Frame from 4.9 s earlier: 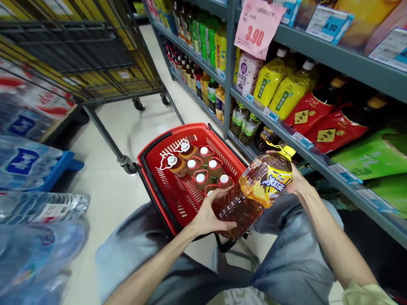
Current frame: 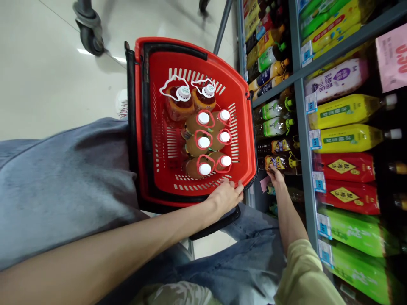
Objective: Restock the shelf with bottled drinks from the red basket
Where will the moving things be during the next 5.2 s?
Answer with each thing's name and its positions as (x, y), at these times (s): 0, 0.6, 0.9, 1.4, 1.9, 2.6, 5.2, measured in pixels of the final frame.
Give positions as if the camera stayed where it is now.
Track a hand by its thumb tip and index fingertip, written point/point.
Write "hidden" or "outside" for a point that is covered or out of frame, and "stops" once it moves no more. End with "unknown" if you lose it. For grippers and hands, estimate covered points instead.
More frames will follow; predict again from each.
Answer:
iced tea bottle with yellow cap and label: (279, 163) (276, 158) (278, 155) (277, 149) (274, 144) hidden (265, 145)
left hand: (231, 198)/(242, 195) (230, 198)/(241, 195) (228, 198)/(241, 194) (228, 199)/(242, 195) (228, 200)/(242, 194) (222, 200)/(241, 194) (212, 187)/(210, 179)
right hand: (269, 164)/(273, 164) (267, 161)/(271, 159) (269, 157)/(272, 156) (268, 150)/(272, 153) (269, 145)/(275, 148) unknown

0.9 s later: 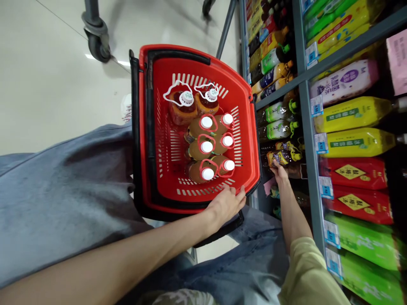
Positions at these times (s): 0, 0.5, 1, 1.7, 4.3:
iced tea bottle with yellow cap and label: (282, 158) (281, 152) (278, 147) hidden (269, 148)
left hand: (232, 203)/(245, 199) (232, 204)/(245, 200) (232, 206)/(245, 199) (225, 205)/(244, 199) (216, 193)/(213, 185)
right hand: (273, 160)/(276, 159) (272, 153)/(276, 155) (273, 147)/(279, 150) unknown

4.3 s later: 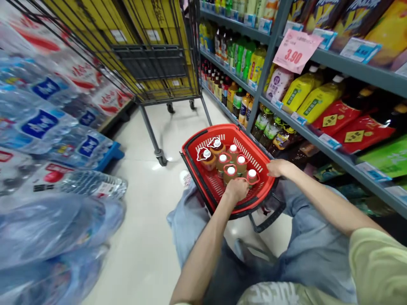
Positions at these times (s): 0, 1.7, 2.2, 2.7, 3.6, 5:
amber tea bottle with orange label and white handle: (209, 161) (209, 161) (213, 161) (219, 161) (220, 164) (238, 143)
right hand: (262, 172)/(264, 171) (236, 212)/(234, 214) (231, 212)/(227, 211) (229, 208)/(228, 204) (208, 174)/(216, 154) (248, 146)/(254, 128)

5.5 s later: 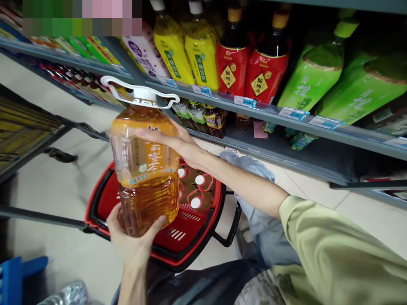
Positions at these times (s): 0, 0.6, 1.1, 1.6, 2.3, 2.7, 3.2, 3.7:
amber tea bottle with orange label and white handle: (146, 168) (136, 196) (144, 186) (148, 190) (181, 183) (188, 188) (176, 192) (174, 187)
left hand: (164, 212)/(124, 201) (142, 227)/(107, 240) (129, 241)/(111, 254) (149, 231)/(124, 244) (195, 224)/(168, 200) (184, 226)/(173, 203) (161, 221)/(175, 213) (163, 226)/(168, 202)

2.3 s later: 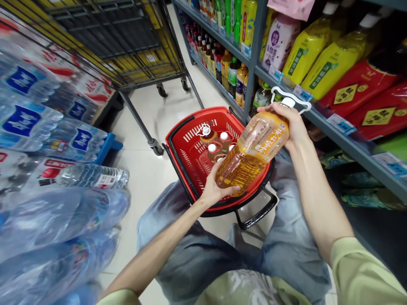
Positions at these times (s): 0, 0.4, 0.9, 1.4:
amber tea bottle with orange label and white handle: (253, 152) (249, 160) (239, 157) (241, 152)
left hand: (240, 188)/(227, 158) (231, 184)/(227, 163) (222, 169)/(225, 171) (224, 172)/(225, 160)
right hand: (271, 104)/(268, 109) (266, 114)/(268, 117) (248, 131)/(251, 125) (254, 118)/(253, 115)

